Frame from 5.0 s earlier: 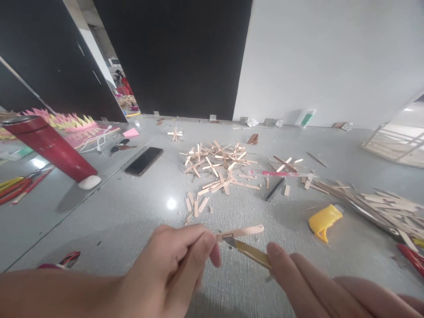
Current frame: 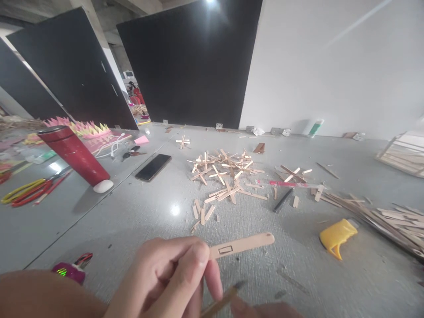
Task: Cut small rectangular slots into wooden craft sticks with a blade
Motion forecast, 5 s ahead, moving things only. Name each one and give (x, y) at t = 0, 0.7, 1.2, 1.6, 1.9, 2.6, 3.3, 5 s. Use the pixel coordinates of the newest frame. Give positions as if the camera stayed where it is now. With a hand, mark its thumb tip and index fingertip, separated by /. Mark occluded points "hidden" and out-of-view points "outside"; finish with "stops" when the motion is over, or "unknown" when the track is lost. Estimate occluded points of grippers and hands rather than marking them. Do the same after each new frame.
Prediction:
wooden craft stick with marked rectangle: hidden hidden hidden hidden (235, 246) (241, 271) (241, 286) (241, 285)
slim gold craft knife: hidden hidden hidden hidden (331, 271) (313, 294) outside hidden

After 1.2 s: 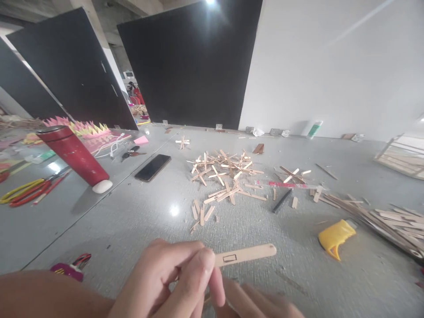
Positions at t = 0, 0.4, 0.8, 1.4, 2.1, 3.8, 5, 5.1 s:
wooden craft stick with marked rectangle: hidden hidden (234, 247) (240, 271) (241, 287) (241, 286) stops
slim gold craft knife: hidden hidden (329, 271) (312, 295) outside hidden outside outside

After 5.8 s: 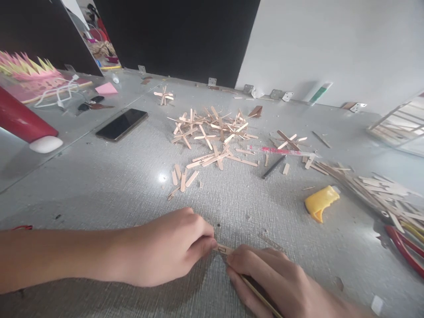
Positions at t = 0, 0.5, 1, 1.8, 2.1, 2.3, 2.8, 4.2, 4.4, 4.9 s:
wooden craft stick with marked rectangle: (223, 250) (223, 249) (222, 248) (222, 250) (220, 249) (220, 248) (220, 248) (224, 229) stops
slim gold craft knife: (264, 297) (263, 298) (268, 294) (267, 296) (268, 291) (267, 291) (264, 293) (296, 272) stops
left hand: (218, 247)/(196, 269) (219, 247)/(196, 267) (218, 247)/(194, 267) (220, 247)/(194, 263) (220, 245)/(197, 272) (220, 245)/(197, 271) (219, 245)/(197, 272) (216, 235)/(202, 258) stops
right hand: (242, 280)/(246, 299) (240, 279)/(248, 301) (237, 274)/(245, 287) (241, 275)/(242, 286) (238, 271)/(245, 285) (236, 269)/(246, 286) (232, 269)/(247, 288) (237, 241)/(239, 253) stops

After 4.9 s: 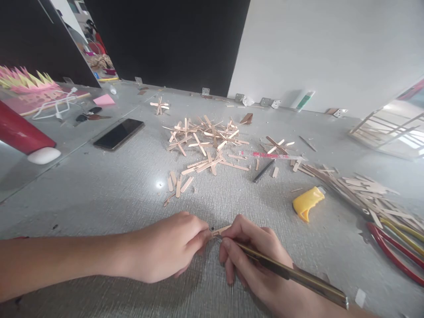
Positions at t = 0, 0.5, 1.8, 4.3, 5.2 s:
wooden craft stick with marked rectangle: (217, 232) (217, 233) (215, 235) (228, 237) (221, 220)
slim gold craft knife: (282, 269) (279, 270) (274, 274) (247, 272) (260, 279)
left hand: (211, 237)/(197, 263) (214, 236)/(200, 263) (214, 238)/(200, 263) (224, 249)/(206, 274) (217, 225)/(211, 257)
right hand: (228, 242)/(233, 255) (228, 246)/(231, 259) (227, 254)/(229, 261) (255, 287)/(249, 271) (263, 276)/(249, 276)

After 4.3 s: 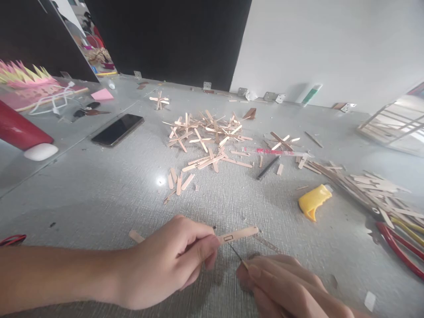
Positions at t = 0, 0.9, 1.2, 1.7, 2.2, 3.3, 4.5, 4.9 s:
wooden craft stick with marked rectangle: (231, 237) (223, 219) (223, 217) (222, 222) (215, 233) (222, 231) (226, 252) (231, 251)
slim gold craft knife: (250, 274) (266, 281) (266, 281) (269, 284) (264, 201) stops
yellow utility knife: (315, 201) (315, 201) (315, 201) (315, 201) (315, 201) (296, 219) (265, 283) (277, 289)
left hand: (227, 250)/(207, 276) (220, 225)/(213, 257) (221, 224)/(214, 255) (221, 227)/(209, 256) (210, 229)/(192, 246) (201, 261)/(236, 252) (196, 259)/(225, 275) (209, 246)/(207, 264)
right hand: (259, 289)/(255, 276) (268, 279)/(254, 279) (266, 274)/(250, 273) (255, 270)/(243, 272) (296, 210)/(265, 183) (252, 225)/(248, 222) (259, 278)/(245, 265) (277, 270)/(258, 262)

